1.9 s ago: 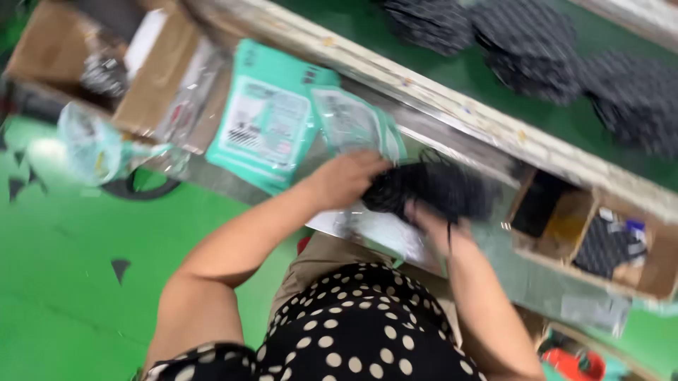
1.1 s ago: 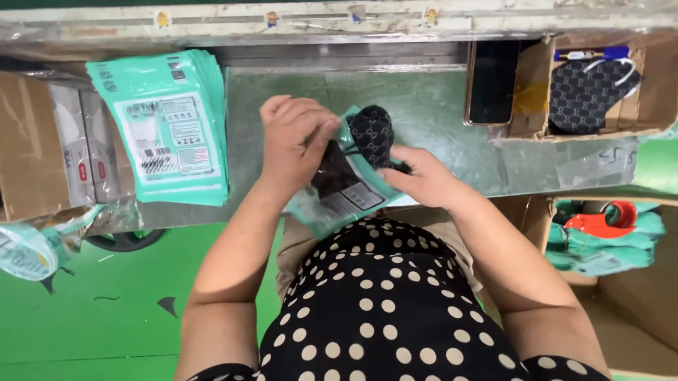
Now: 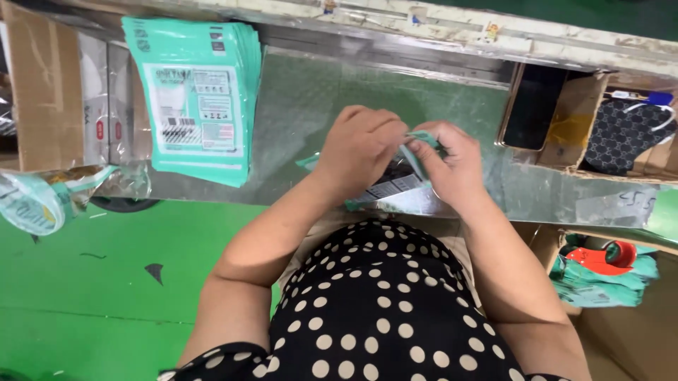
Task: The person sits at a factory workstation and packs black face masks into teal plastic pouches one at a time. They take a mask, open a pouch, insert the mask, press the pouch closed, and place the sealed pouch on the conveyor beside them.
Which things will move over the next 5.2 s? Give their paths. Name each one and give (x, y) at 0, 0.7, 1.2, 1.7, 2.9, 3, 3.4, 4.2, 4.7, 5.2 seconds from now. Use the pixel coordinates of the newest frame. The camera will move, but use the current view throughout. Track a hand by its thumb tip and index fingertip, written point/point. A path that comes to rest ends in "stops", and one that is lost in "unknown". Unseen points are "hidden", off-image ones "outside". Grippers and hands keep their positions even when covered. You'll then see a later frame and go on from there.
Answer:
bundle of black patterned masks: (392, 175) (384, 172) (388, 155) hidden hidden hidden hidden hidden hidden hidden
teal plastic pouch: (390, 178) (387, 175) (399, 158) hidden hidden hidden hidden hidden hidden hidden
bundle of black patterned masks: hidden hidden hidden outside (388, 149) (384, 147) (401, 117) (422, 119) (410, 129) (361, 185)
teal plastic pouch: (194, 101) (194, 101) (194, 101) (194, 101) (194, 101) (194, 101) (175, 116) (317, 103) (329, 159) (345, 169)
left hand: (400, 143)/(403, 134) (394, 143)/(389, 135) (372, 129)/(367, 112) (330, 128)/(331, 111) (352, 150)/(362, 110) (336, 152)/(356, 115) (183, 70)/(160, 60) (350, 152)/(360, 143) (362, 119)/(357, 106) (382, 130)/(383, 127)
right hand: (417, 142)/(420, 136) (401, 148)/(405, 138) (459, 132)/(456, 128) outside (369, 183)/(364, 149) (378, 163)/(391, 107) (388, 145)/(389, 129) (394, 137)/(395, 132) (380, 161)/(379, 145) (377, 180)/(374, 172)

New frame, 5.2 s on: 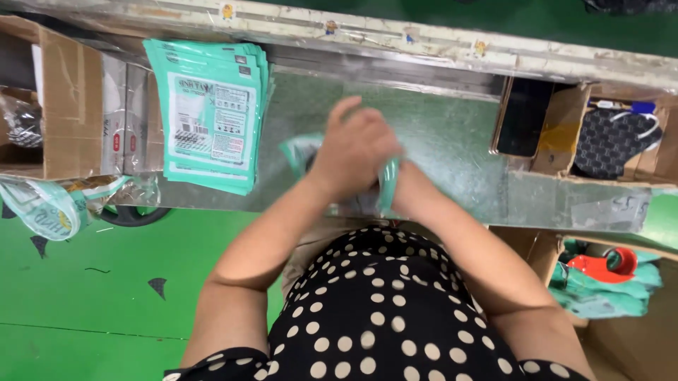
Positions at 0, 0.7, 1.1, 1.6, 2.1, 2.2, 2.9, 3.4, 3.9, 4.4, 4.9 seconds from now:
bundle of black patterned masks: (360, 190) (370, 175) (367, 163) outside hidden hidden hidden hidden hidden hidden hidden
teal plastic pouch: (344, 175) (374, 172) (372, 160) outside outside hidden hidden hidden hidden hidden hidden
bundle of black patterned masks: outside outside outside outside outside (453, 13) (377, 126) (364, 163) (402, 147) (414, 122) (376, 138)
teal plastic pouch: (207, 114) (207, 114) (207, 114) (207, 114) (207, 114) (207, 114) (207, 114) (191, 114) (246, 109) (317, 113) (327, 167)
left hand: (378, 136)/(378, 134) (382, 150)/(376, 138) (371, 135)/(362, 131) (338, 119)/(336, 89) (347, 119)/(344, 97) (373, 119)/(393, 111) (346, 148)/(346, 107) (214, 82)/(195, 66) (265, 111)/(268, 100) (353, 151)/(362, 131) (353, 122)/(352, 116)
right hand: (377, 186)/(374, 178) (393, 152)/(392, 144) (394, 153)/(402, 144) outside outside (466, 83)/(522, 23) (373, 165)/(371, 143) (386, 163)/(386, 120) (390, 150)/(393, 138) (383, 161)/(383, 152) (383, 169)/(380, 155)

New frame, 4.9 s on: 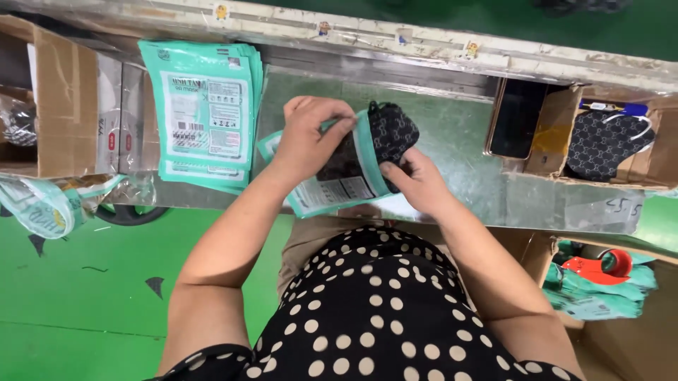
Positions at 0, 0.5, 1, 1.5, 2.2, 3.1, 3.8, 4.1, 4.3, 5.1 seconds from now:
bundle of black patterned masks: (376, 143) (357, 146) (361, 177) outside hidden hidden hidden hidden hidden hidden
teal plastic pouch: (328, 169) (354, 135) (365, 168) (648, 13) outside hidden hidden hidden hidden hidden
bundle of black patterned masks: outside outside outside outside outside (382, 128) (403, 137) (393, 137) (438, 116) (376, 175)
teal plastic pouch: (203, 111) (203, 111) (203, 111) (203, 111) (203, 111) (203, 111) (191, 111) (286, 93) (347, 103) (364, 167)
left hand: (354, 126)/(354, 121) (358, 111)/(354, 101) (374, 145)/(372, 136) (335, 122)/(332, 99) (330, 137)/(333, 116) (358, 158)/(363, 103) (209, 76)/(195, 72) (314, 135)/(321, 126) (349, 156)/(361, 146) (387, 136)/(384, 125)
right hand: (383, 174)/(380, 160) (396, 163)/(392, 144) (388, 154)/(388, 146) (615, 67)/(612, 53) outside (376, 171)/(378, 143) (401, 154)/(396, 140) (394, 166)/(388, 151) (410, 150)/(411, 134) (369, 177)/(374, 161)

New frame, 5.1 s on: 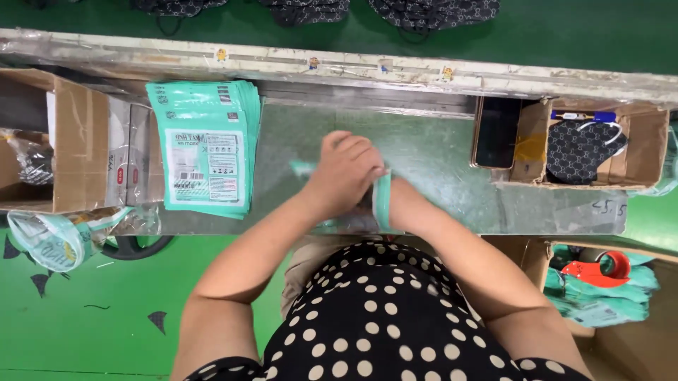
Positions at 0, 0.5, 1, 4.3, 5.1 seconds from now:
bundle of black patterned masks: (362, 201) (362, 200) (369, 157) hidden hidden
teal plastic pouch: (350, 196) (367, 196) (386, 160) hidden hidden
bundle of black patterned masks: (434, 13) (434, 13) (434, 13) (351, 180) (388, 151)
teal plastic pouch: (203, 148) (203, 148) (203, 148) (203, 148) (162, 159)
left hand: (370, 164)/(367, 155) (372, 168)/(369, 163) (342, 144)/(340, 127) unknown
right hand: (358, 201)/(361, 186) (378, 173)/(379, 165) (433, 152)/(430, 148) (360, 183)/(355, 158) (380, 179)/(373, 168)

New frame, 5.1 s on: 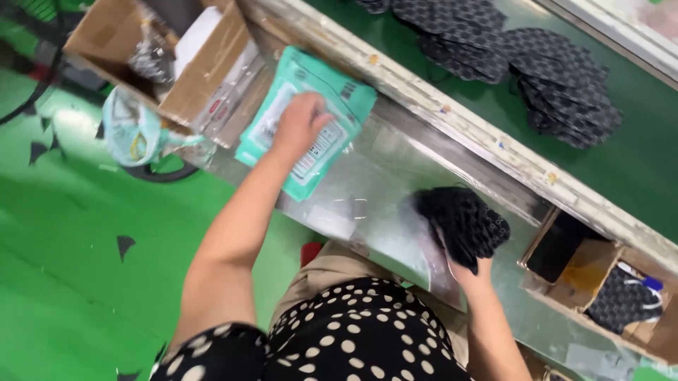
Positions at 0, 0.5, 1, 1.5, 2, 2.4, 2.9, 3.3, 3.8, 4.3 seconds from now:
bundle of black patterned masks: (463, 224) (474, 217) (424, 232) (414, 232) (428, 227) outside stops
teal plastic pouch: (307, 122) (415, 167) (416, 218) (454, 232) (466, 232) outside stops
bundle of black patterned masks: (561, 87) (561, 87) (561, 87) (561, 87) (561, 87) (661, 130) (592, 312) (490, 256) (488, 246) (478, 243)
left hand: (335, 125)/(326, 117) (427, 214)/(439, 205) (457, 200)/(458, 201) (467, 218)/(469, 208) (482, 205)/(485, 197) (634, 174)/outside (530, 277)/(589, 284) (460, 243)/(492, 216) (354, 104)/(359, 96) (339, 92)/(329, 73)
right hand: (441, 243)/(440, 229) (437, 226)/(438, 217) (427, 247)/(428, 226) (468, 235)/(486, 209) (487, 239)/(490, 238) (564, 255)/(561, 240) (544, 285)/(597, 273) (471, 263)/(511, 251) (464, 257)/(472, 243) (462, 251)/(470, 233)

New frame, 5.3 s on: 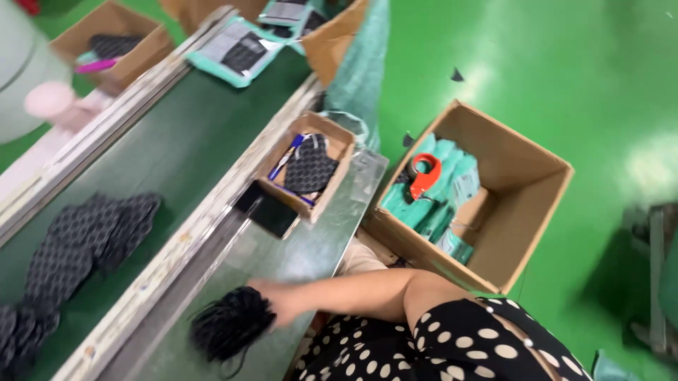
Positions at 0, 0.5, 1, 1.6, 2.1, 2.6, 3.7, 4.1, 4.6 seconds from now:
bundle of black patterned masks: (231, 323) (209, 319) (203, 333) (213, 347) (243, 326) (273, 306) hidden hidden hidden
teal plastic pouch: hidden hidden (212, 357) (208, 334) (236, 313) (263, 294) (300, 22) hidden hidden
bundle of black patterned masks: (90, 243) (90, 243) (90, 243) (90, 243) hidden hidden (204, 155) (277, 305) (276, 326)
right hand: (252, 341)/(238, 332) (221, 339)/(209, 328) (230, 359)/(227, 343) (230, 334)/(224, 324) (253, 296)/(244, 286) (284, 289)/(280, 277) (317, 270)/(315, 247) (297, 295)/(279, 270) (288, 332)/(259, 306)

